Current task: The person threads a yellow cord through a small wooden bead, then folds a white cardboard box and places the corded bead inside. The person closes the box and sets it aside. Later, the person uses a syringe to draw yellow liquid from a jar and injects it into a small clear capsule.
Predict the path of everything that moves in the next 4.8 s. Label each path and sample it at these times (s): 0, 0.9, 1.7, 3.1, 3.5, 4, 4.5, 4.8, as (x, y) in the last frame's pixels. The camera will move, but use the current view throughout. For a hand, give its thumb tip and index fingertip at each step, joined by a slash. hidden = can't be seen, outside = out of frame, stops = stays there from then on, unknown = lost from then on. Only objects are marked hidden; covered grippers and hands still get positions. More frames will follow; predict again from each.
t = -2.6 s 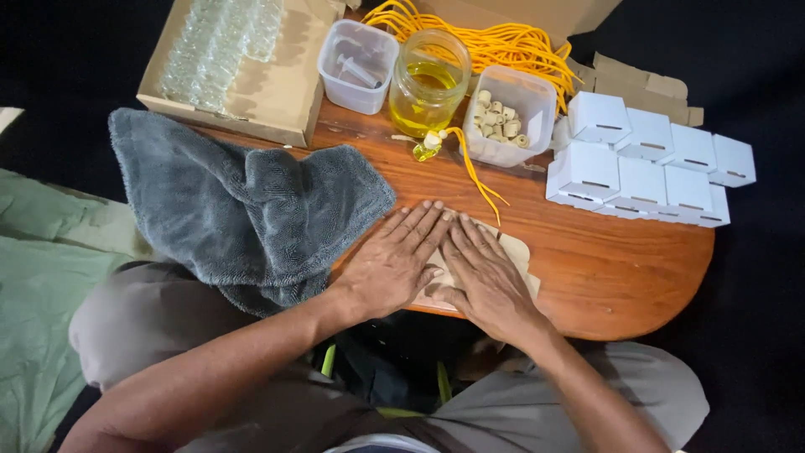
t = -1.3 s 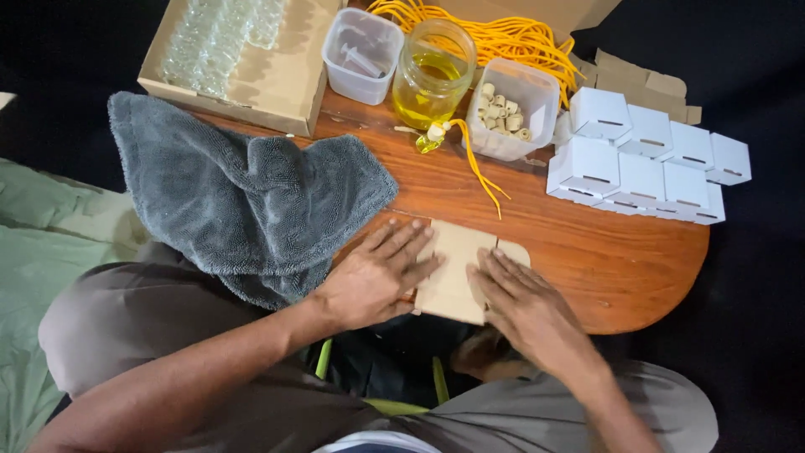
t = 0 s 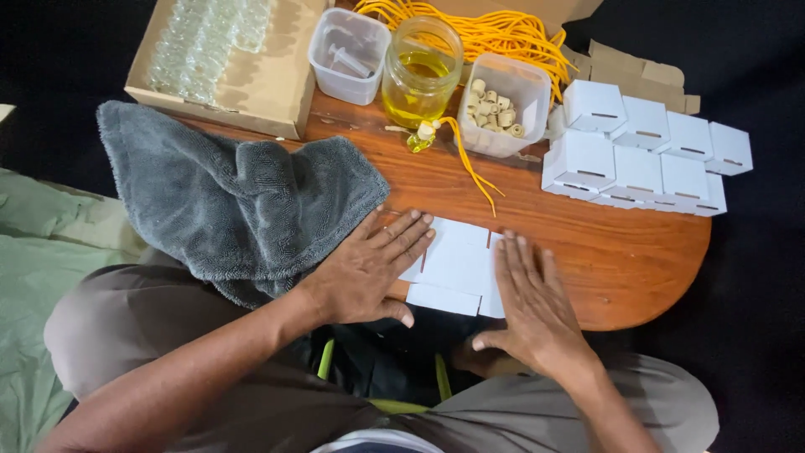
small white folding cardboard box: (455, 264) (458, 276) (458, 262) (467, 248) (470, 259) (446, 245) (440, 258) (439, 264)
left hand: (417, 325)/(433, 233) (410, 294)/(414, 274) (428, 272)/(443, 221) (419, 245)/(432, 207) (421, 228)/(415, 188) (415, 217)/(425, 194) (432, 227)/(432, 211) (431, 227)/(431, 215)
right hand: (472, 346)/(498, 244) (500, 325)/(470, 272) (434, 318)/(447, 221) (468, 255)/(472, 200) (489, 227)/(491, 212) (482, 230)/(483, 198) (473, 228)/(466, 220) (472, 224)/(486, 206)

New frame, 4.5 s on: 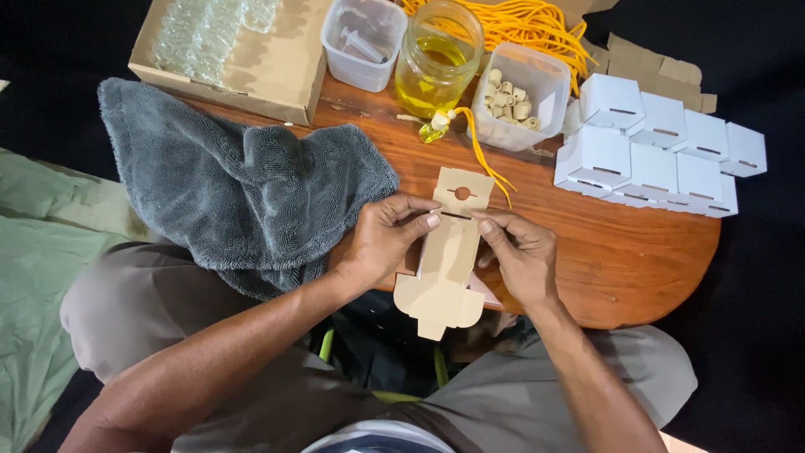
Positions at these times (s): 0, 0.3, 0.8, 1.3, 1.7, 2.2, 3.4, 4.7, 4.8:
small white folding cardboard box: (449, 252) (448, 258) (451, 264) (452, 264) (453, 265) (454, 267) (457, 260) (450, 237) (450, 232)
left hand: (442, 220)/(442, 203) (441, 220)/(441, 208) (442, 219)/(441, 199) (445, 223)/(443, 199) (445, 225)/(446, 199) (442, 222)/(447, 200) (443, 222)/(444, 208) (421, 221)/(432, 199) (420, 221)/(427, 196)
right hand: (484, 222)/(477, 214) (484, 218)/(498, 200) (476, 223)/(472, 207) (479, 224)/(481, 198) (477, 226)/(473, 199) (476, 225)/(469, 199) (474, 229)/(475, 193) (457, 257)/(464, 202) (451, 271)/(461, 203)

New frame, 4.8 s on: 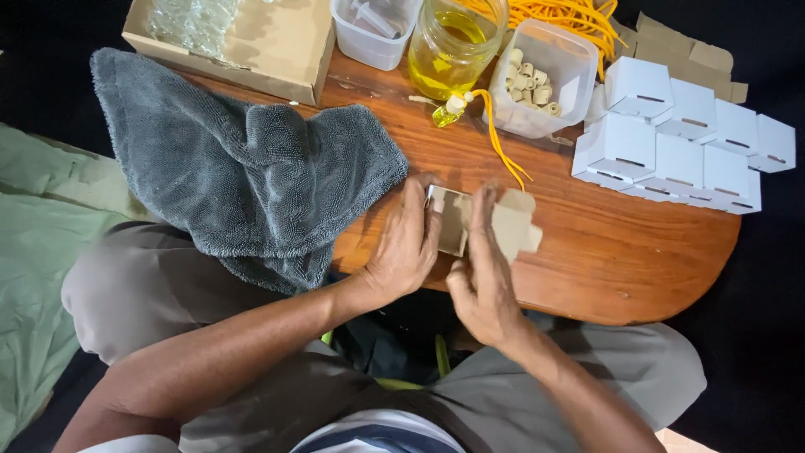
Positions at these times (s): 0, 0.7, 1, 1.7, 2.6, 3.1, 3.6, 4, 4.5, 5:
small white folding cardboard box: (463, 223) (467, 220) (466, 219) (451, 227) (467, 223) (463, 218) (457, 211) stops
small bottle with wooden bead cap and yellow cord: (452, 111) (452, 111) (449, 110) (447, 219) (454, 210) (453, 207) (451, 206) (446, 193) (448, 204) (449, 205)
left hand: (432, 210)/(440, 184) (428, 202)/(439, 179) (435, 195)/(439, 179) (438, 189)/(448, 179) (450, 201)/(446, 179) (443, 189)/(439, 173) (453, 193)/(446, 174) (439, 190)/(435, 173) stops
right hand: (462, 264)/(476, 193) (476, 128)/(450, 99) (457, 120)/(452, 103) (451, 215)/(445, 195) (525, 196)/(492, 164) (494, 210)/(486, 200) (468, 215)/(461, 207) (455, 222)/(448, 218) (479, 250)/(477, 216) (485, 237)/(485, 226)

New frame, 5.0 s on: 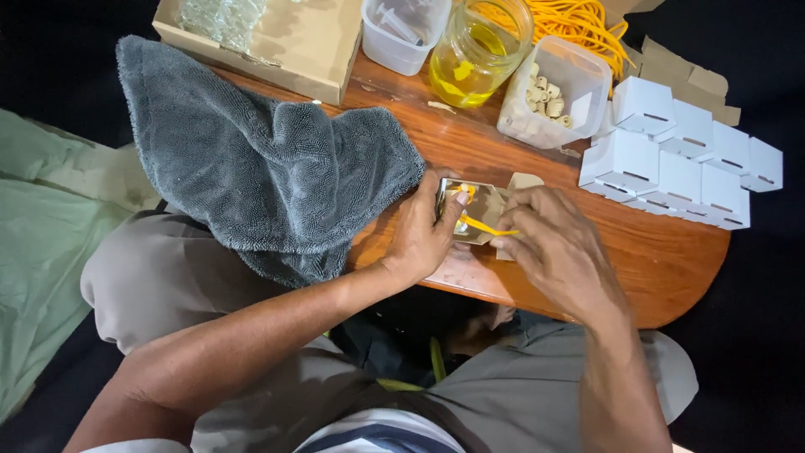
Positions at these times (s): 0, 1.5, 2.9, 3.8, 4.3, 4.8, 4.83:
small white folding cardboard box: (478, 214) (483, 214) (494, 213) (467, 215) (478, 217) (487, 222) (487, 222)
left hand: (461, 195)/(457, 177) (458, 193)/(451, 175) (464, 205)/(443, 174) (463, 216)/(457, 178) (476, 211)/(458, 177) stops
right hand: (501, 241)/(501, 230) (529, 202)/(520, 185) (544, 206)/(549, 183) (458, 259)/(483, 179) (469, 259)/(499, 171) (466, 266)/(505, 181) (468, 266)/(505, 182)

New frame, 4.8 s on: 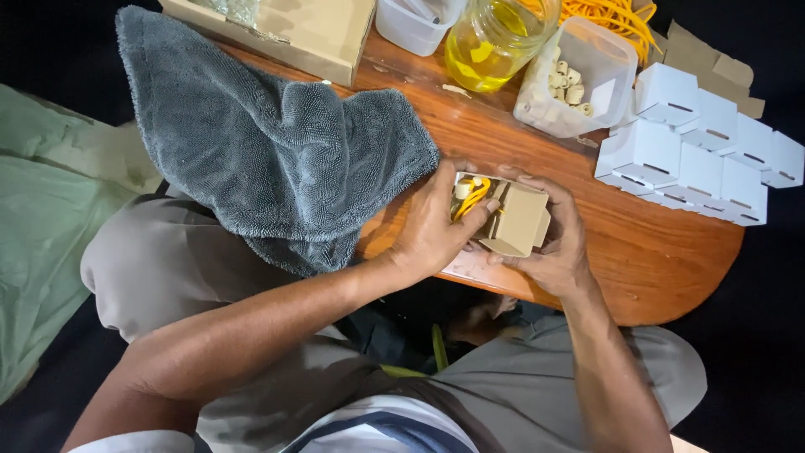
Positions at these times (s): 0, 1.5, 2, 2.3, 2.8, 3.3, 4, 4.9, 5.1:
small white folding cardboard box: (501, 214) (490, 206) (480, 206) (486, 201) (481, 199) (483, 204) stops
small bottle with wooden bead cap and yellow cord: (469, 193) (482, 208) (475, 218) (475, 213) hidden hidden (485, 229) stops
left hand: (491, 204)/(471, 168) (480, 193)/(482, 163) (476, 197)/(476, 169) (475, 189)/(475, 165) (498, 225)/(487, 165) (502, 235)/(495, 173) (512, 242)/(501, 171) (506, 263)/(490, 185) (507, 260)/(490, 180)
right hand: (480, 260)/(522, 174) (482, 241)/(513, 172) (469, 245)/(498, 177) (472, 232)/(507, 167) (473, 229)/(495, 173) (484, 229)/(492, 186) (467, 241)/(495, 190) (474, 246)/(500, 188) (475, 248)/(496, 189)

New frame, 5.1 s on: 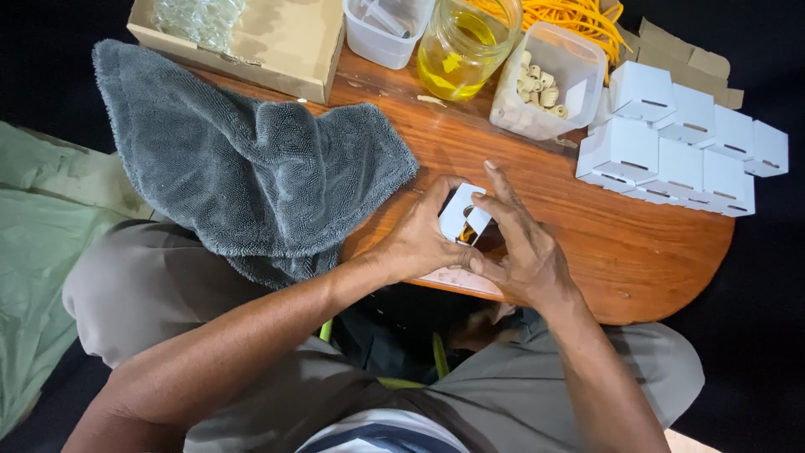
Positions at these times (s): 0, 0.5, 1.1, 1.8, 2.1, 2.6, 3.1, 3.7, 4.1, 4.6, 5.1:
small white folding cardboard box: (464, 215) (461, 213) (462, 212) (461, 211) (460, 211) (463, 214) (461, 214) (461, 213) (456, 210) (464, 213) (479, 206)
left hand: (490, 265)/(469, 187) (488, 263)/(467, 191) (491, 259)/(468, 191) (494, 259)/(470, 191) (491, 257)/(470, 189) (491, 262)/(473, 186) (484, 260)/(470, 190) (483, 257)/(469, 192) (472, 232)/(465, 187) (498, 225)/(470, 183) (473, 188)/(467, 177)
right hand: (455, 255)/(471, 196) (456, 251)/(469, 198) (454, 252)/(472, 199) (453, 251)/(466, 207) (451, 251)/(473, 209) (458, 254)/(475, 216) (459, 246)/(473, 216) (459, 251)/(472, 217) (453, 254)/(474, 188) (454, 244)/(483, 177) (456, 247)/(531, 151)

